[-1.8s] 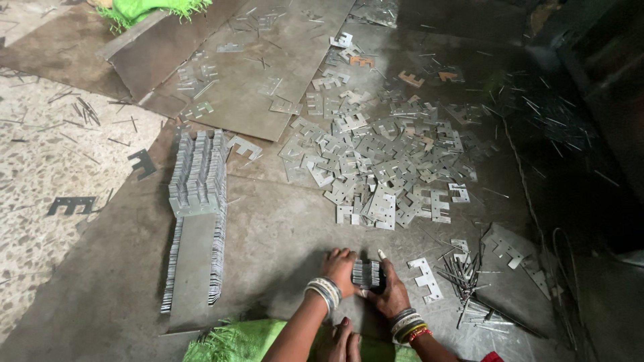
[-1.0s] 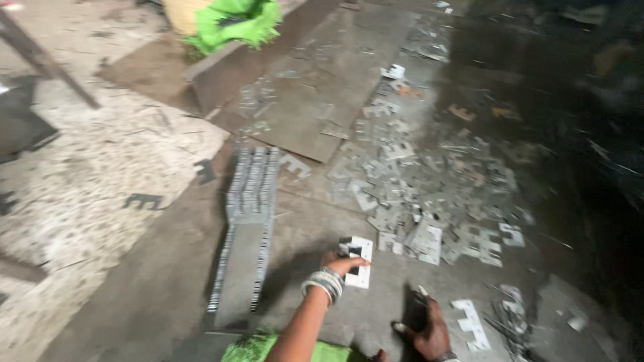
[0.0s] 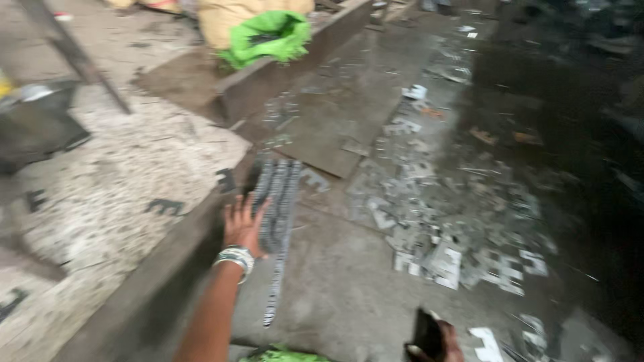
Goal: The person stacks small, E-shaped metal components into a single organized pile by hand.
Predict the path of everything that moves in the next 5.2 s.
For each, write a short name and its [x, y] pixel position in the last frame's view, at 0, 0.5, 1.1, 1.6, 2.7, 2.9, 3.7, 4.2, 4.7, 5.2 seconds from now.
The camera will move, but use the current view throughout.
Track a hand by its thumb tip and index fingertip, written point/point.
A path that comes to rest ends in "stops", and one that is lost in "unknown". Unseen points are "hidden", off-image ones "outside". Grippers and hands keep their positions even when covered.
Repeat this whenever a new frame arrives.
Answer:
left hand: [266, 261]/[267, 197] [332, 271]/[336, 211] [341, 324]/[354, 270] [343, 300]/[349, 284] [344, 305]/[348, 285] [348, 299]/[352, 283] [339, 301]/[353, 280] [352, 285]/[361, 271] [339, 311]/[355, 278] [352, 298]/[358, 277]
right hand: [409, 343]/[434, 314] [412, 344]/[432, 315] [421, 335]/[437, 313] [505, 281]/[517, 273] [470, 284]/[463, 272] [482, 265]/[478, 253] [470, 270]/[456, 254] [424, 217]/[417, 205] [442, 274]/[422, 261] [451, 237]/[452, 230]

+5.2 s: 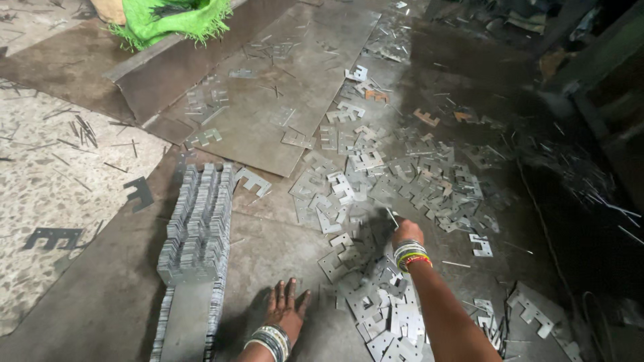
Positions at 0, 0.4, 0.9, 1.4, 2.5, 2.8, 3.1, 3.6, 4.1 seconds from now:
loose stack of E-shaped metal plates: hidden hidden [334, 305] [354, 319] [347, 342] [327, 331] [333, 342] [339, 350] [330, 358]
left hand: [301, 319]/[307, 293] [307, 338]/[307, 294] [312, 282]/[334, 286] [327, 289]/[358, 295] [352, 327]/[354, 320] [328, 310]/[331, 311] [329, 306]/[347, 321] [329, 317]/[349, 334] [338, 332]/[343, 333]
right hand: [398, 234]/[398, 226] [417, 279]/[407, 262] [386, 302]/[384, 296] [458, 325]/[455, 309] [410, 313]/[420, 306] [403, 319]/[407, 301] outside outside/[389, 340] outside

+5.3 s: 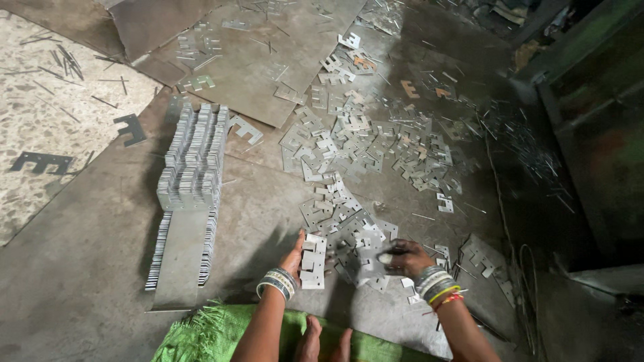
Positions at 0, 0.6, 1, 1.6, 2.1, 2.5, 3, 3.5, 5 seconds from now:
loose stack of E-shaped metal plates: [314, 261] [298, 252] [299, 248] [302, 248] [307, 250] [317, 249] stops
left hand: [301, 230]/[324, 239] [278, 223]/[308, 233] [275, 218]/[306, 229] [287, 218]/[312, 232] [289, 218]/[318, 230] [296, 219]/[324, 231] [304, 223]/[326, 234] [293, 224]/[330, 240] [297, 215]/[327, 226]
right hand: [391, 260]/[388, 248] [333, 250]/[337, 236] [347, 236]/[340, 222] [367, 232]/[363, 221] [370, 223]/[353, 211] [361, 229]/[366, 223] [366, 248]/[366, 241] [360, 269]/[368, 254] [373, 230]/[379, 214]

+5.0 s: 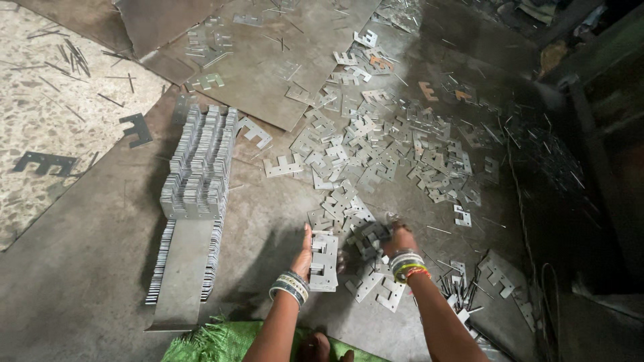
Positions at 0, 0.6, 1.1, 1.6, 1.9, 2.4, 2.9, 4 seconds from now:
loose stack of E-shaped metal plates: [323, 261] [339, 262] [347, 263] [342, 257] [341, 258] [335, 255] [334, 252] [328, 245]
left hand: [306, 223]/[336, 236] [329, 228]/[333, 230] [331, 228]/[355, 242] [330, 225]/[352, 239] [335, 228]/[350, 245] [339, 238]/[346, 241] [335, 229]/[346, 238] [332, 228]/[339, 229]
right hand: [382, 240]/[389, 223] [395, 278]/[416, 264] [389, 270]/[398, 254] [406, 265]/[407, 256] [383, 268]/[377, 253] [389, 289]/[385, 267] [387, 248]/[372, 228] [394, 271]/[399, 261]

